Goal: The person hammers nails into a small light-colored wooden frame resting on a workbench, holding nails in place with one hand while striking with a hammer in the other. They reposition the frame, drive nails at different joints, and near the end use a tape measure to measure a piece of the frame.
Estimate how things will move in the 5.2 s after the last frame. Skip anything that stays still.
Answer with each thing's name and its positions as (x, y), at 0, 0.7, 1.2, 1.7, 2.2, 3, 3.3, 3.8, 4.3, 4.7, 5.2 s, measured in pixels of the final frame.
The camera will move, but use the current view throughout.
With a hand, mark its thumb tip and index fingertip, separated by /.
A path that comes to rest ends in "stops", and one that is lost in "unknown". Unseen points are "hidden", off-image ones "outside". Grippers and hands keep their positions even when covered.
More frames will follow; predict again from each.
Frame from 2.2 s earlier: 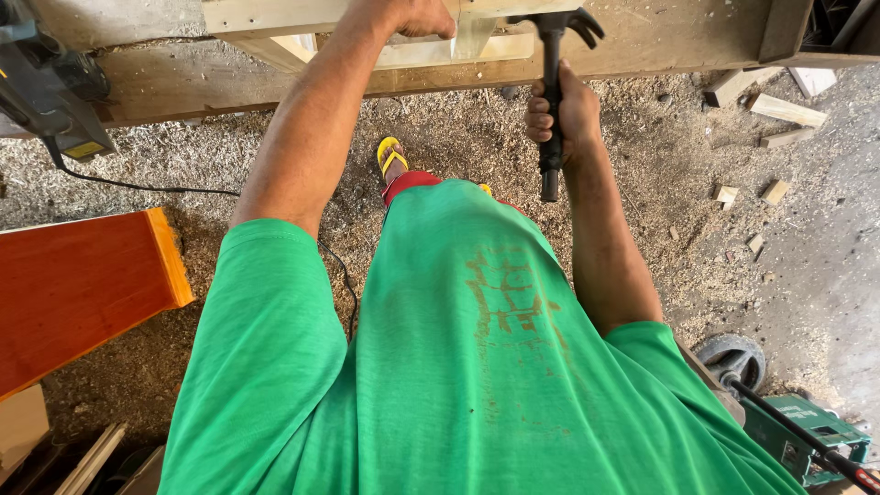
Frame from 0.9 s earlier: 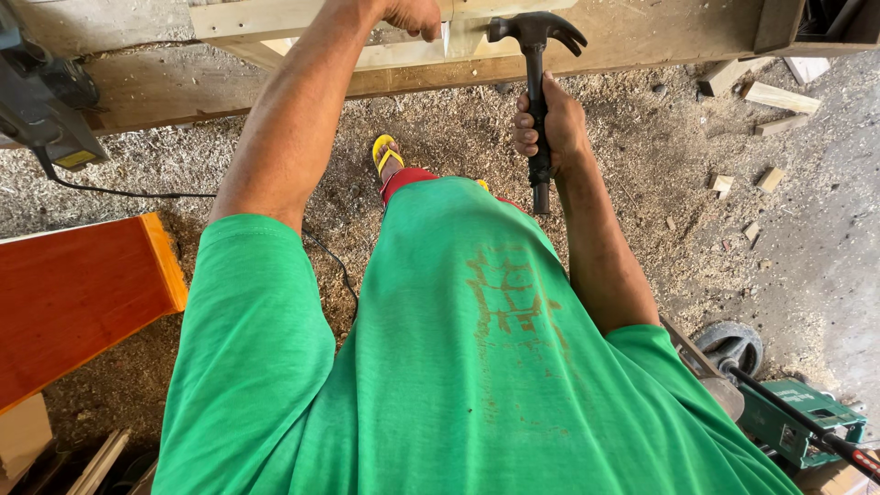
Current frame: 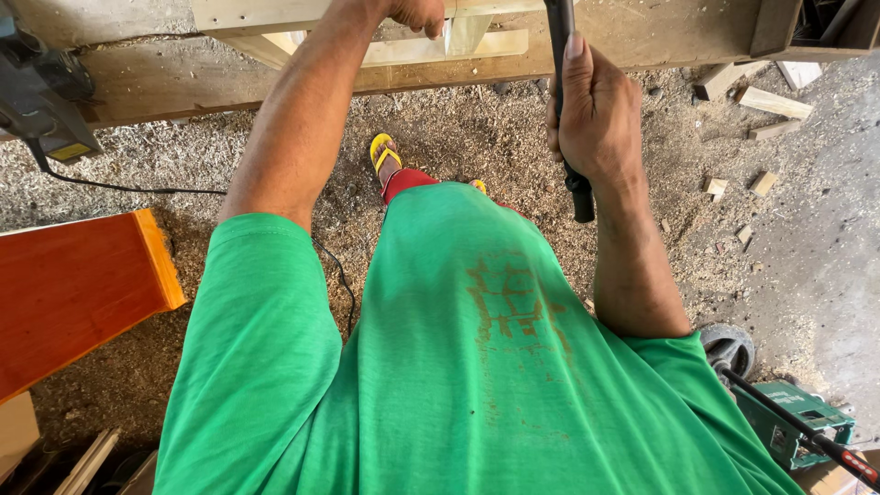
black claw hammer: (562, 55) (541, 36) (518, 36) (537, 36) (530, 39) (537, 58) (552, 114) (541, 93) stops
left hand: (431, 36)/(418, 35) (428, 30)/(421, 31) (430, 26)/(423, 18) (431, 32)/(421, 25) (435, 31)/(424, 24) (438, 29)/(424, 20) (440, 30)/(423, 23) (441, 27)/(425, 28) (443, 25)/(428, 20) (447, 27)/(424, 22) (457, 23)/(425, 27)
right hand: (578, 44)/(551, 95) (555, 33)/(553, 80) (530, 42)/(537, 79) (547, 33)/(543, 77) (536, 33)/(538, 79) (545, 51)/(542, 100) (567, 85)/(540, 118) (549, 62)/(529, 92) (556, 61)/(533, 93) (552, 61)/(528, 93) (555, 66)/(534, 96)

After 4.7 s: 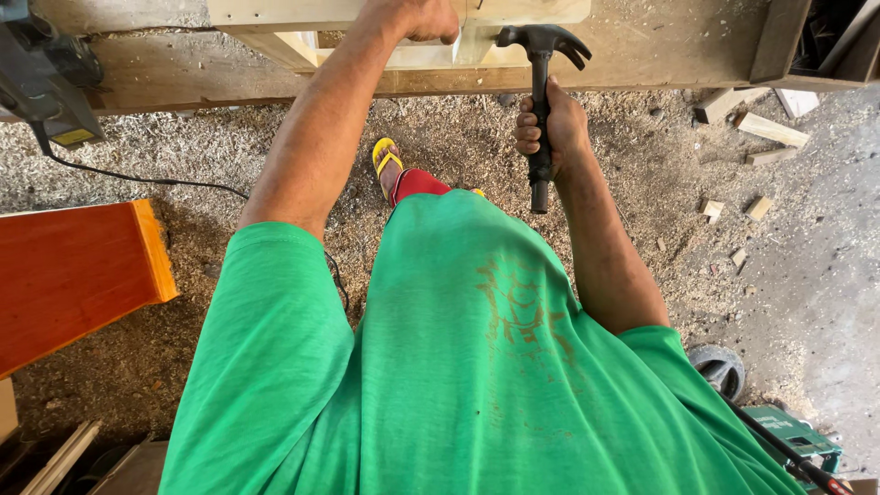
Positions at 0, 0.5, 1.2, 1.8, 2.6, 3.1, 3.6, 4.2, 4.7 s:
black claw hammer: (540, 104) (547, 107) (551, 117) (563, 42) (741, 59) (728, 43) (557, 100) (544, 104) (540, 104)
left hand: (455, 36)/(433, 30) (465, 32)/(434, 35) (463, 31)/(434, 38) (462, 35)/(437, 38) (466, 28)/(450, 9) (461, 32)/(441, 23) (455, 30)/(432, 32) (458, 34)/(443, 29) (460, 36)/(438, 24)
right hand: (556, 75)/(531, 104) (559, 80)/(537, 108) (566, 87)/(540, 123) (571, 58)/(561, 90) (686, 65)/(677, 49) (760, 68)/(670, 90) (567, 70)/(543, 101) (562, 74)/(536, 106) (559, 75)/(531, 109)

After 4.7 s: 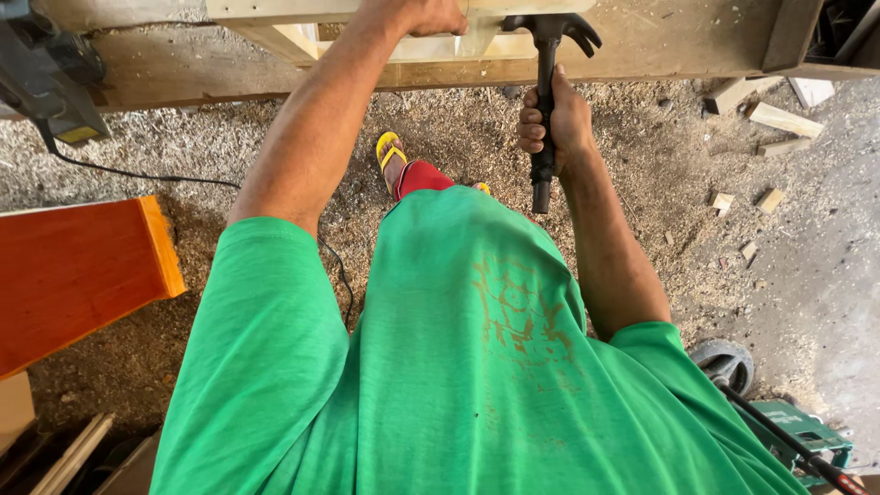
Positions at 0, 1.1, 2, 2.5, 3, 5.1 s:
black claw hammer: (545, 96) (547, 113) (554, 43) (548, 37) (539, 49) (667, 31)
left hand: (463, 27)/(441, 16) (457, 25)/(437, 23) (457, 18)/(432, 25) (453, 16)/(435, 15) (456, 27)/(463, 6) (472, 34)/outside
right hand: (565, 66)/(536, 102) (564, 86)/(536, 123) (559, 49)/(554, 89) (554, 41)/(552, 82) (545, 44)/(546, 90) (625, 59)/(598, 68)

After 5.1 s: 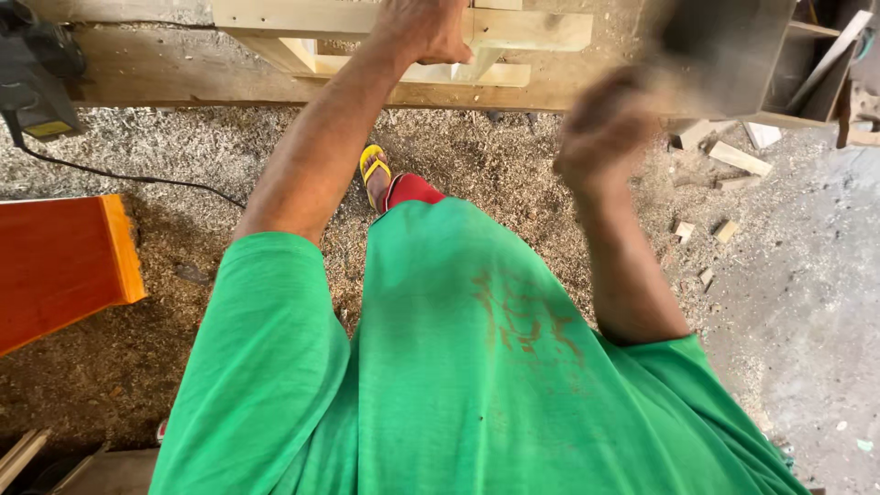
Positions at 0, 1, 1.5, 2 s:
black claw hammer: (653, 76) (566, 66) (537, 75) (587, 101)
left hand: (465, 59)/(454, 11) (484, 54)/(461, 4) (477, 55)/(465, 6) (506, 31)/(503, 9)
right hand: (615, 98)/(588, 103) (551, 76)/(543, 105) (540, 72)/(536, 97) (581, 83)/(556, 57)

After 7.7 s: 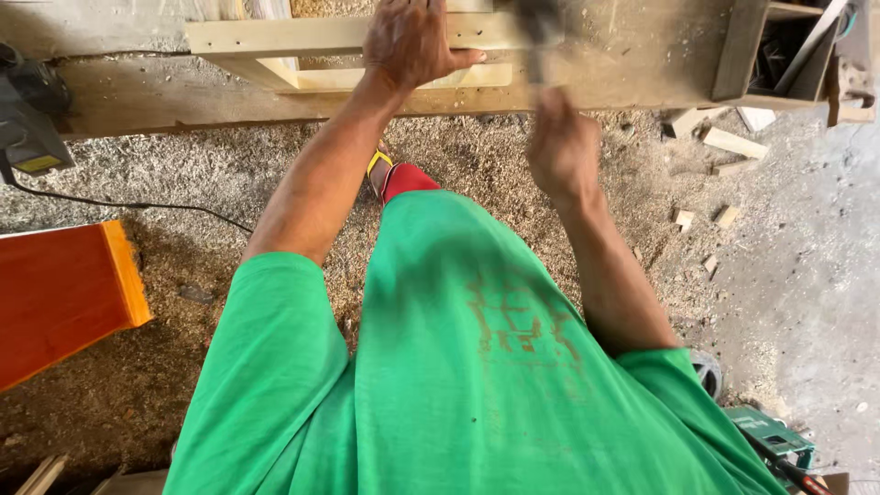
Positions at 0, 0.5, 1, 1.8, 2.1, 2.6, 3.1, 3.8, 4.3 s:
black claw hammer: (540, 80) (522, 82) (523, 81) (621, 87) (698, 104) (751, 132) (776, 97) (646, 45) (594, 27)
small metal nail punch: hidden hidden hidden hidden hidden hidden (699, 44) outside outside
left hand: (479, 58)/outside (479, 54)/outside (481, 57)/(433, 2) (640, 75)/(642, 67) (715, 43)/(716, 38) (682, 74)/(666, 75) (683, 60)/(690, 57) outside (453, 1)/(460, 4)
right hand: (546, 89)/(543, 118) (524, 85)/(527, 120) (523, 87)/(536, 115) (614, 101)/(621, 108) (684, 117)/(686, 128) (736, 130)/(738, 143) (759, 100)/(754, 114) (638, 63)/(627, 75) (579, 44)/(593, 56)

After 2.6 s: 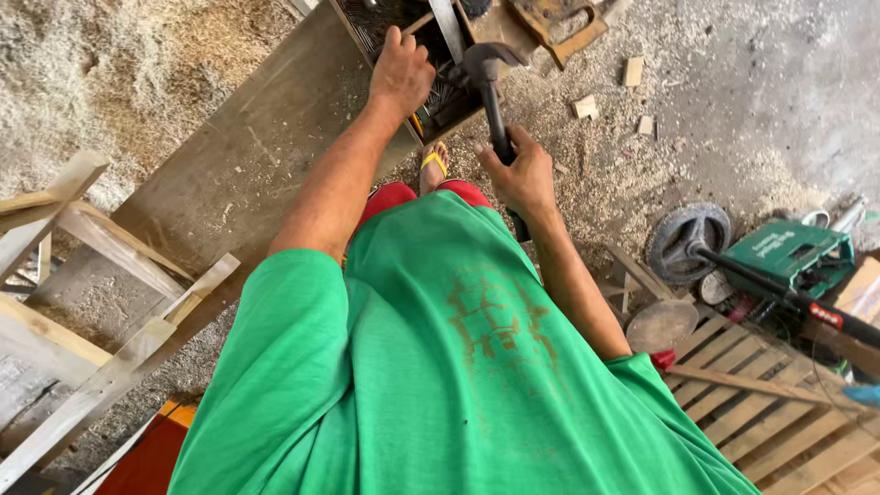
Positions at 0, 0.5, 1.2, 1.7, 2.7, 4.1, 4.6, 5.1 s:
black claw hammer: (498, 132) (487, 100) (248, 308) (173, 382) outside (151, 413) outside (155, 454)
small metal nail punch: hidden (408, 52) (110, 338) (139, 282) (147, 284) (143, 287) (147, 285) (150, 270)
left hand: (426, 71)/(417, 79) (405, 79)/(411, 67) (78, 332)/(97, 323) (145, 280)/(151, 279) (153, 284)/(152, 288) (150, 288)/(156, 292) (153, 284)/(150, 287) (161, 270)/(163, 271)
right hand: (477, 147)/(498, 143) (470, 118)/(482, 123) (252, 329)/(269, 313) (175, 398)/(203, 376) outside (161, 428)/(206, 412) outside/(169, 484) (183, 468)/(213, 449)

